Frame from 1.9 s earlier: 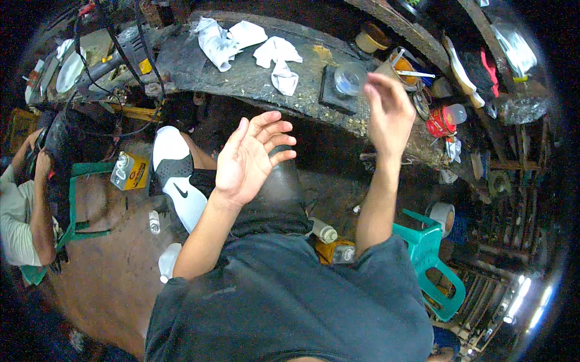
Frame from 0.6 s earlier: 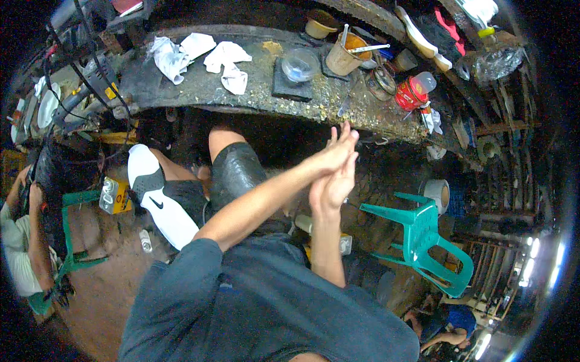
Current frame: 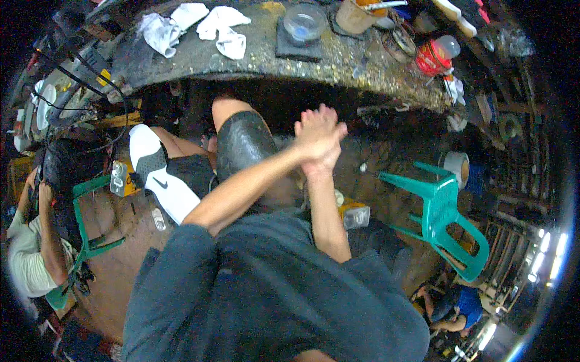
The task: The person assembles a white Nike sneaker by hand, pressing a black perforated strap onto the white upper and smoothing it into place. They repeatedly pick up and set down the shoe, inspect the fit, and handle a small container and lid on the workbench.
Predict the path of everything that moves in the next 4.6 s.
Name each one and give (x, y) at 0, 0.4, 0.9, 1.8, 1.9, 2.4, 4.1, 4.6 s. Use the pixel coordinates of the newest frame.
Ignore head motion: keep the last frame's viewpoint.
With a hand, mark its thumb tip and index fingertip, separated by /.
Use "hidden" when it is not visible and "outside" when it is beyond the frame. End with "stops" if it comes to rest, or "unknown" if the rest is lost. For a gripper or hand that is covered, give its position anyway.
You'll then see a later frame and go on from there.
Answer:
left hand: (344, 136)/(332, 114) (342, 140)/(339, 120) (334, 123)/(312, 111) (330, 142)/(325, 125) (329, 139)/(321, 130) (300, 97)/(315, 115) (358, 120)/(345, 115) (311, 101)/(328, 88)
right hand: (349, 126)/(336, 105) (363, 135)/(336, 110) (342, 120)/(313, 99) (340, 111)/(331, 115) (336, 108)/(330, 111) (314, 128)/(302, 119) (336, 111)/(331, 100) (326, 128)/(326, 108)

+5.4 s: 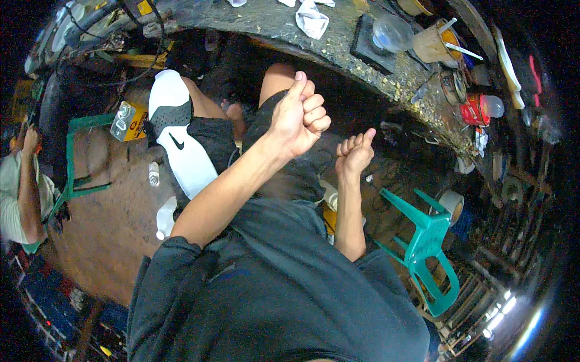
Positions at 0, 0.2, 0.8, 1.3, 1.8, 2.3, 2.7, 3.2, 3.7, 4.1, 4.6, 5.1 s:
white Nike shoe piece with black perforated band: (175, 136) (175, 136) (175, 136) (175, 136) (175, 136) (175, 136) (175, 136) (175, 136) (175, 136) (175, 136) (175, 136) (172, 147)
left hand: (299, 72)/(300, 100) (331, 89)/(341, 96) (350, 99)/(367, 106) (251, 54)/(280, 52) (260, 95)/(269, 76) (205, 73)/(209, 97) (172, 71)/(191, 74) (170, 77)/(176, 111) (167, 81)/(176, 112) (147, 87)/(178, 54) (161, 147)/(154, 154) (135, 153)/(174, 127)
right hand: (377, 131)/(360, 150) (383, 128)/(362, 112) (337, 140)/(342, 102) (414, 148)/(342, 84) (362, 101)/(278, 72) (208, 178)/(213, 103) (228, 164)/(237, 138) (352, 88)/(333, 136) (329, 85)/(319, 133) (324, 89)/(282, 102) (233, 146)/(229, 143) (196, 166)/(196, 154)

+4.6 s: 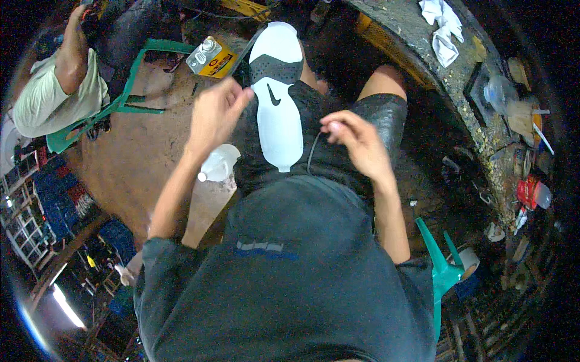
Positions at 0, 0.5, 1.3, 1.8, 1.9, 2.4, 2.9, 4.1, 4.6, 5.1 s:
white Nike shoe piece with black perforated band: (275, 91) (270, 100) (301, 85) (325, 97) (325, 96) (324, 89) (330, 89) (341, 85) (335, 87) (344, 89)
left hand: (253, 94)/(239, 98) (226, 90)/(279, 81) (268, 81)/(264, 45) (275, 63)/(291, 59) (277, 63)/(292, 59) (287, 65)/(288, 51) (264, 48)/(262, 36) (239, 74)/(248, 78) (235, 88)/(235, 83) (236, 83)/(247, 80)
right hand: (330, 124)/(325, 119) (293, 129)/(296, 117) (351, 59)/(347, 35) (382, 91)/(372, 62) (382, 92)/(372, 62) (360, 94)/(361, 69) (363, 96)/(368, 70) (389, 93)/(378, 67) (387, 92)/(373, 69) (396, 97)/(384, 76)

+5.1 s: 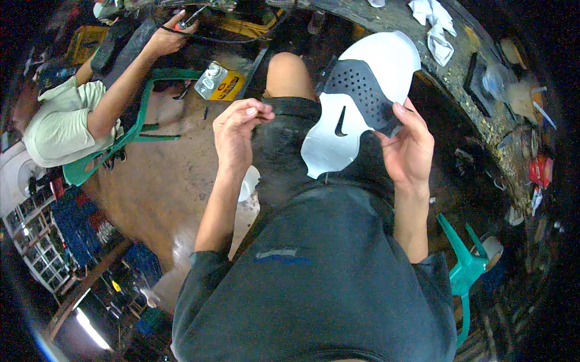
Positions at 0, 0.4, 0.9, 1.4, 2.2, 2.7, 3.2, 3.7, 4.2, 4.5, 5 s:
white Nike shoe piece with black perforated band: (351, 105) (354, 106) (323, 110) (335, 99) (307, 89) (304, 96) (311, 98) (317, 100) (330, 103) (336, 103) (314, 94)
left hand: (248, 110)/(258, 105) (251, 127)/(259, 133) (232, 78)/(303, 67) (273, 55)/(348, 47) (250, 68)/(316, 49) (247, 79)/(314, 60) (256, 78)/(322, 66) (257, 82)/(326, 66) (272, 93)/(352, 83) (283, 92)/(361, 87) (246, 82)/(328, 63)
right hand: (401, 105)/(387, 85) (412, 104)/(396, 87) (376, 95)/(360, 70) (381, 113)/(417, 86) (316, 131)/(319, 123) (338, 134)/(338, 134) (335, 123)/(339, 131) (347, 127)/(341, 124) (353, 135)/(339, 119) (357, 134)/(343, 118) (340, 136)/(335, 125)

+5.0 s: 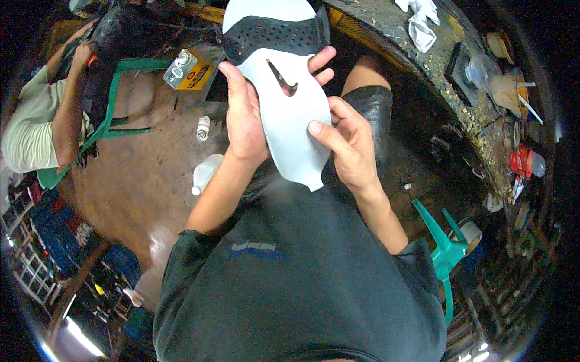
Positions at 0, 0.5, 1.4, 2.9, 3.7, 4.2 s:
white Nike shoe piece with black perforated band: (284, 79) (271, 84) (281, 80) (256, 98) (257, 93) (254, 92)
left hand: (210, 68)/(300, 46) (204, 77)/(291, 64) (212, 71)/(298, 60) (236, 78)/(271, 70) (219, 95)/(257, 83) (242, 109)/(256, 90)
right hand: (311, 122)/(306, 111) (301, 111)/(296, 111) (309, 113)/(304, 102) (255, 188)/(238, 137) (251, 182)/(238, 143) (332, 131)/(336, 126)

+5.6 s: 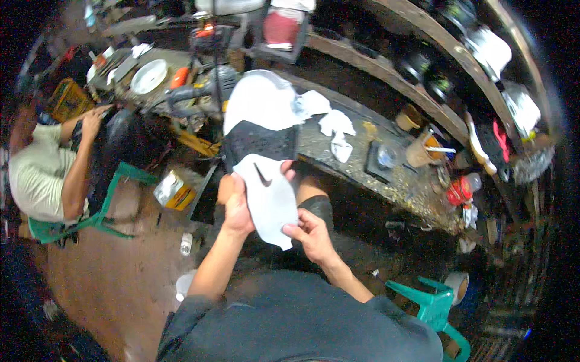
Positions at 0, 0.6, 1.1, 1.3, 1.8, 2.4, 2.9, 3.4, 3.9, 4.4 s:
white Nike shoe piece with black perforated band: (261, 161) (292, 159) (276, 165) (260, 174) (235, 179) (237, 179) (224, 183) (217, 184) (220, 187) (230, 188)
left hand: (231, 171)/(272, 154) (253, 170)/(297, 157) (233, 177)/(279, 160) (215, 174)/(266, 152) (189, 182)/(238, 147) (190, 180)/(237, 146) (179, 189)/(214, 150) (171, 193)/(203, 152) (176, 192)/(210, 154) (182, 190)/(226, 155)
right hand: (285, 230)/(283, 216) (323, 226)/(333, 186) (303, 217)/(317, 190) (298, 225)/(301, 214) (289, 240)/(291, 228) (290, 241)/(291, 228) (299, 224)/(287, 203) (291, 234)/(285, 208) (300, 221)/(288, 217) (287, 231)/(289, 232)

